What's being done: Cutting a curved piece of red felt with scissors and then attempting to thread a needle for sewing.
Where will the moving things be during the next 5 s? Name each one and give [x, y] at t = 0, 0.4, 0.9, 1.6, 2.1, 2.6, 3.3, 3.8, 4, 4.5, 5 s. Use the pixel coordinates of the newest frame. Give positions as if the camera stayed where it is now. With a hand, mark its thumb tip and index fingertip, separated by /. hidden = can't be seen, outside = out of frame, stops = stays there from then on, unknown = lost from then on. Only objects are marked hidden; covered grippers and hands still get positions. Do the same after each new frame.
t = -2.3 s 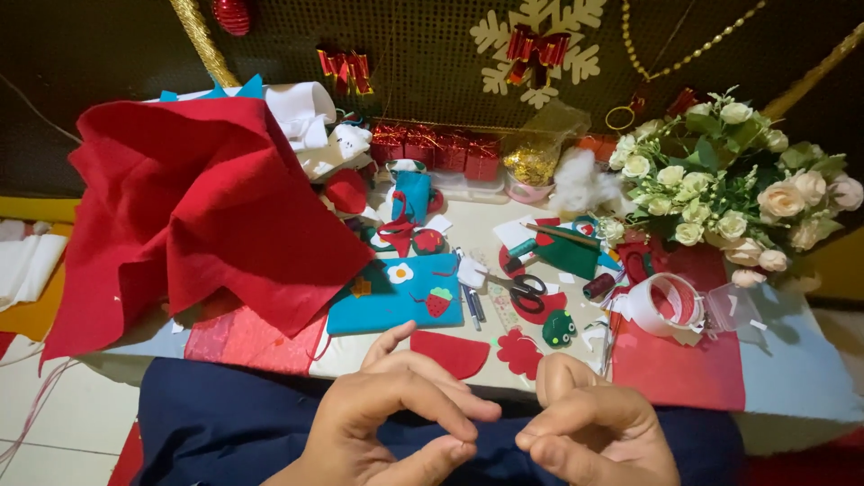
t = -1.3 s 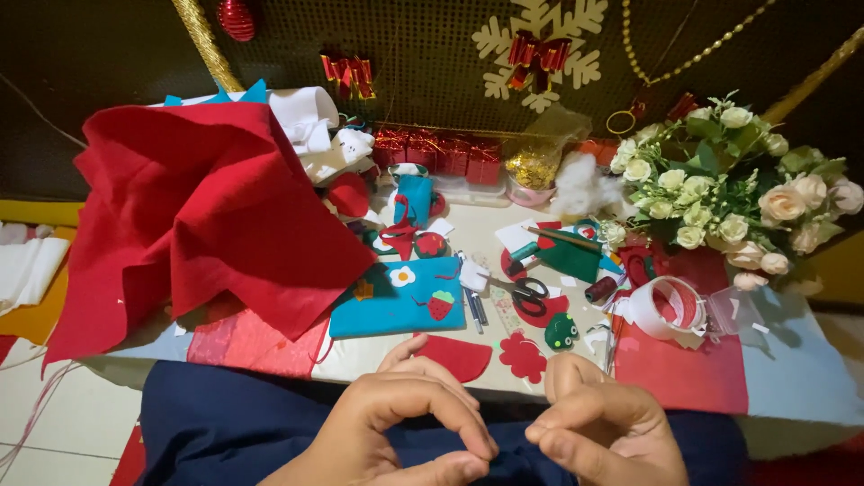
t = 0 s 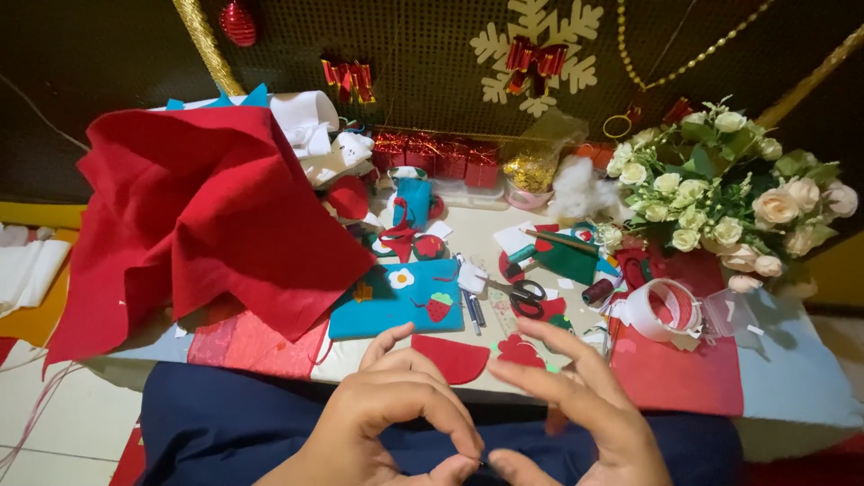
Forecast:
thin silver sewing needle: [482, 462] [483, 475] outside outside outside outside outside hidden hidden hidden outside
left hand: [469, 465]/[456, 459] [466, 482]/[456, 475] outside outside outside outside outside unknown
right hand: [499, 466]/[493, 375] [499, 472]/[471, 411] outside outside outside outside outside unknown

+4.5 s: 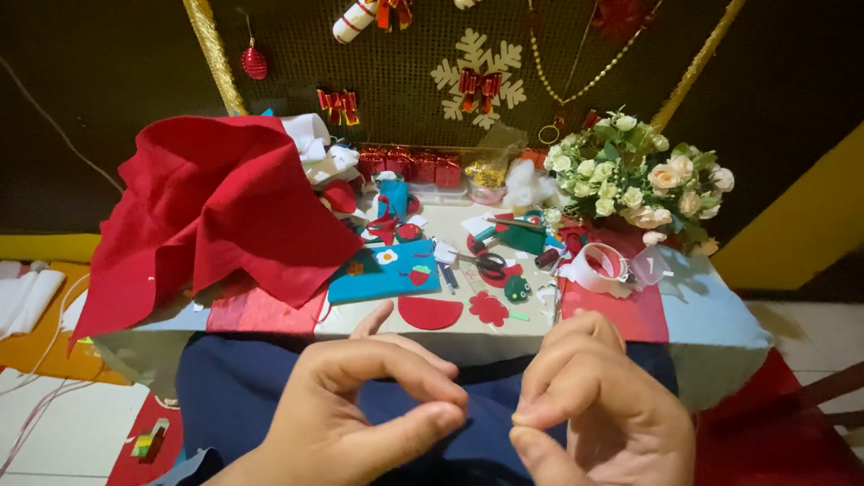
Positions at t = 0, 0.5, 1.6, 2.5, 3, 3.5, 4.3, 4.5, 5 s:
red sewing thread: [339, 357] [482, 409] [481, 406] hidden hidden hidden hidden hidden hidden
left hand: [447, 422]/[437, 412] [457, 429]/[451, 418] [457, 429]/[449, 418] [441, 394]/[430, 380] [445, 394]/[431, 385] [448, 401]/[437, 391] [450, 398]/[440, 387] [447, 391]/[437, 384] [446, 390]/[436, 384]
right hand: [518, 434]/[539, 429] [492, 426]/[516, 434] [483, 426]/[511, 431] unknown

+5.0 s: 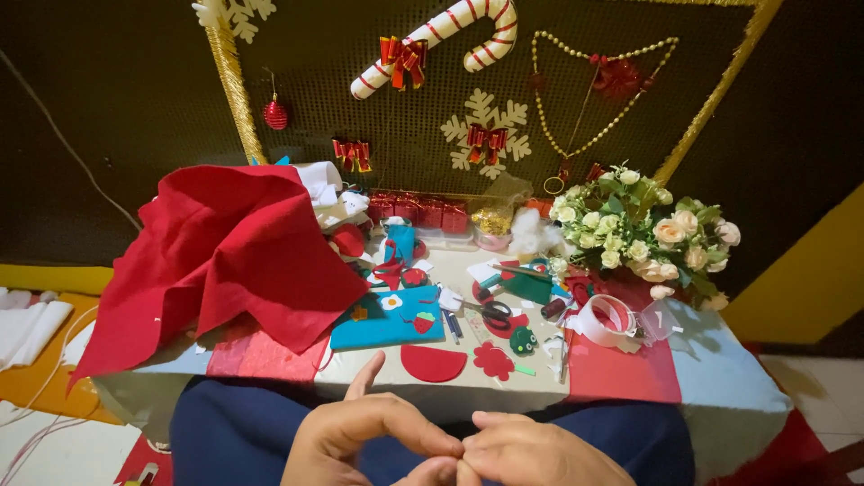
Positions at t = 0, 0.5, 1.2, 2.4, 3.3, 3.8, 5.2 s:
left hand: [445, 467]/[435, 460] [442, 464]/[433, 457] [444, 464]/[432, 457] [438, 449]/[434, 442] stops
right hand: outside/[479, 457] [495, 485]/[481, 459] [482, 479]/[478, 467] [463, 464]/[473, 433] [478, 472]/[475, 440] [478, 464]/[474, 439] [478, 476]/[467, 449]

